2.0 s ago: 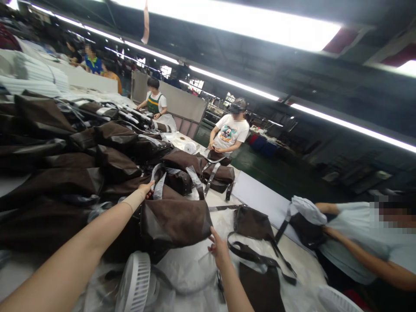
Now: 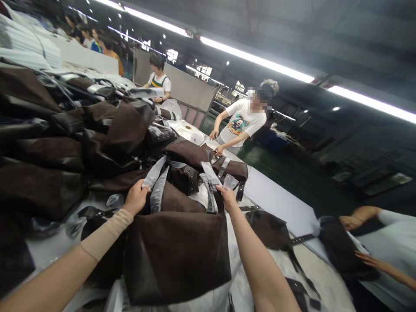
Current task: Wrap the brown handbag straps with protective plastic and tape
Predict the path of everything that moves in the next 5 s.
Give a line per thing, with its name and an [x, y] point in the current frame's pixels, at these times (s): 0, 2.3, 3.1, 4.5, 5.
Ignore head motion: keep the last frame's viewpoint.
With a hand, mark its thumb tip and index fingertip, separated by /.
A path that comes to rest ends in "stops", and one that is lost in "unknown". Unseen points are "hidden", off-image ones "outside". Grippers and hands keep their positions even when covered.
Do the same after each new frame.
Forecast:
brown handbag: [177, 254] [128, 173] stops
brown handbag: [181, 201] [186, 215] [192, 252] hidden hidden
left hand: [149, 185]/[151, 183] [191, 213]/[192, 203] [195, 247]/[196, 248] unknown

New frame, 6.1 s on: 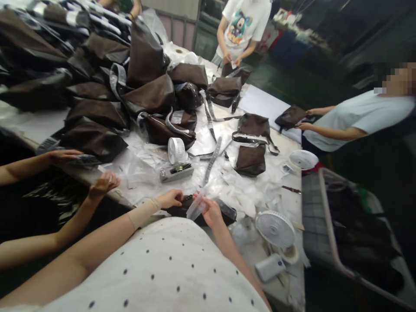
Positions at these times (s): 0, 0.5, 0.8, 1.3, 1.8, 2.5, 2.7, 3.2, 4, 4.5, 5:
brown handbag: [205, 211] [195, 209] [196, 208] [188, 210] [190, 215] [189, 215] [189, 214] [190, 217] [193, 215] [197, 215] [196, 214]
clear plastic sleeve: [196, 207] [210, 191] [207, 185] [184, 160] [185, 152] [187, 153] [188, 152] [196, 163] [205, 174] [201, 176] [208, 172]
left hand: [182, 206]/[182, 202] [176, 192]/[174, 191] [154, 196]/[157, 207] [159, 185]/[155, 179] [171, 182]/[174, 179] [170, 179]/[172, 170] [168, 177]/[172, 172] [172, 181]/[182, 181] [185, 179]/[195, 183] [191, 182]/[192, 177] [196, 186]/[198, 181]
right hand: [200, 198]/[199, 195] [212, 187]/[213, 185] [207, 182]/[208, 180] [183, 164]/[184, 161] [180, 157]/[182, 157] [182, 157]/[185, 157] [184, 156]/[188, 156] [197, 163]/[198, 162] [208, 172]/[208, 170] [203, 172]/[203, 169] [212, 168]/[213, 167]

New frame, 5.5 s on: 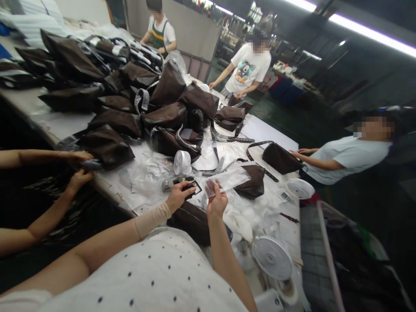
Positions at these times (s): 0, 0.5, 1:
clear plastic sleeve: [226, 180] [222, 178] [217, 177]
right hand: [216, 183]/[217, 181] [212, 182]/[213, 179] [208, 180]/[209, 177]

